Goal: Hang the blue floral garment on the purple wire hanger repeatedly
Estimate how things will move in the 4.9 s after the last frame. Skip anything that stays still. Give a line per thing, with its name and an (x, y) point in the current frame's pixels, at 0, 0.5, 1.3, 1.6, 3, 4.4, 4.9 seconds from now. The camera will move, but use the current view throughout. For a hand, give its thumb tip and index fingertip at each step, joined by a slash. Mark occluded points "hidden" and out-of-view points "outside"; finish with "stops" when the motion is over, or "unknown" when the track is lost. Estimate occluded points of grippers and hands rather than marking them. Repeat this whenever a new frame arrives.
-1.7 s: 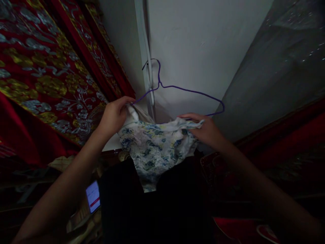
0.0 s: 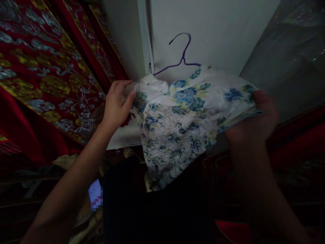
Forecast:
blue floral garment: (178, 122) (133, 186) (163, 141) (170, 138) (155, 133) (165, 150) (172, 161)
purple wire hanger: (183, 62) (119, 139) (154, 85) (153, 89) stops
left hand: (136, 93)/(136, 87) (127, 141)/(137, 145) (159, 143)/(161, 137) (162, 158)/(161, 161) (165, 159)/(168, 157) (157, 153)/(161, 157) (161, 163)/(157, 168)
right hand: (253, 94)/(244, 83) (181, 149)/(174, 136) (216, 96)/(210, 99) (208, 120)/(213, 116) (167, 93)/(168, 104) (174, 155)/(163, 154) (177, 139)/(177, 132)

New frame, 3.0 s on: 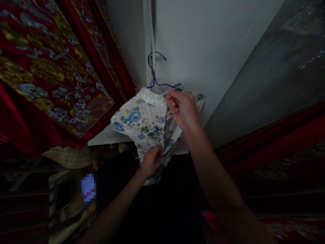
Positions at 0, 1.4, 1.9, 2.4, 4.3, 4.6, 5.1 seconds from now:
blue floral garment: (152, 129) (161, 146) (167, 156) (144, 148) (157, 128) (146, 138) (99, 183)
purple wire hanger: (154, 82) (154, 82) (154, 82) (154, 82) (144, 77) (113, 101) (131, 124)
left hand: (160, 154)/(163, 153) (154, 147)/(157, 152) (157, 158)/(152, 163) (124, 143)/(118, 148) (116, 95)/(116, 94) (119, 92)/(122, 95) (158, 116)/(169, 115)
right hand: (166, 88)/(167, 99) (170, 150)/(159, 150) (174, 135)/(174, 128) (166, 115)/(166, 118) (226, 87)/(196, 91) (197, 101)/(162, 121) (156, 142)/(161, 117)

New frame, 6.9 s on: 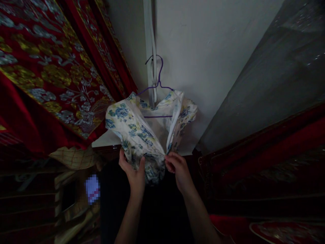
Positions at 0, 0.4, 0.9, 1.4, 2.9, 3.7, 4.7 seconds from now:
blue floral garment: (150, 136) (155, 128) (152, 126) (151, 129) (159, 140) (159, 137) (162, 131)
left hand: (146, 156)/(125, 148) (162, 156)/(163, 160) (169, 156)/(167, 153) (140, 90)/(142, 95) (149, 155)/(147, 158) (128, 115)/(131, 116) (123, 97)/(124, 101)
right hand: (164, 155)/(169, 164) (160, 150)/(161, 159) (160, 97)/(158, 108) (155, 118)/(156, 127) (165, 109)/(162, 108) (177, 118)/(179, 122) unknown

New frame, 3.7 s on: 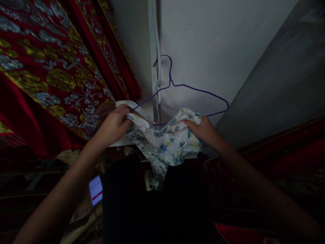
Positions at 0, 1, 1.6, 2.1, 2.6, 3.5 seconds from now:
blue floral garment: (164, 141) (166, 135) (179, 140) (128, 171) (152, 132) (160, 125)
purple wire hanger: (171, 87) (163, 85) (172, 80) (125, 135) (145, 72) (155, 87)
left hand: (132, 119)/(134, 120) (127, 100)/(128, 104) (140, 97)/(148, 100) (128, 137)/(125, 151) (130, 120)/(133, 110) (171, 158)/(167, 154)

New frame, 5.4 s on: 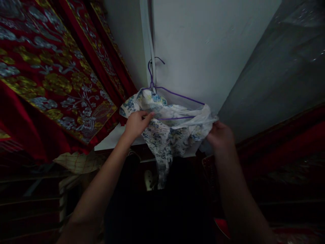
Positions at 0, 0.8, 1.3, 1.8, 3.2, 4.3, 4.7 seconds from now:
blue floral garment: (168, 132) (147, 165) (172, 178) (170, 170) (157, 142) (159, 137) (158, 134)
left hand: (153, 114)/(151, 121) (150, 160)/(146, 144) (152, 141)/(152, 128) unknown
right hand: (209, 122)/(212, 124) (161, 149)/(153, 157) (165, 148)/(158, 152) (180, 178)/(201, 181) (175, 117)/(179, 119) (193, 104)/(200, 88) (192, 99)/(189, 96)

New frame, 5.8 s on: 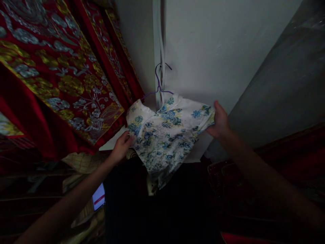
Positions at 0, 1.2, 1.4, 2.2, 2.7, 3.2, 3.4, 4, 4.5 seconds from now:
blue floral garment: (165, 136) (144, 163) (169, 149) (173, 140) (162, 133) (159, 134) (159, 133) (172, 134) (166, 133)
purple wire hanger: (159, 90) (130, 122) (156, 98) (169, 90) stops
left hand: (134, 136)/(134, 135) (135, 124)/(131, 129) (125, 112)/(128, 106) (161, 136)/(157, 132) (152, 145)/(152, 152) (152, 154)/(153, 158) (156, 154)/(157, 158) (168, 163)/(169, 165) (180, 158)/(178, 158)
right hand: (202, 99)/(192, 105) (189, 132)/(189, 140) unknown

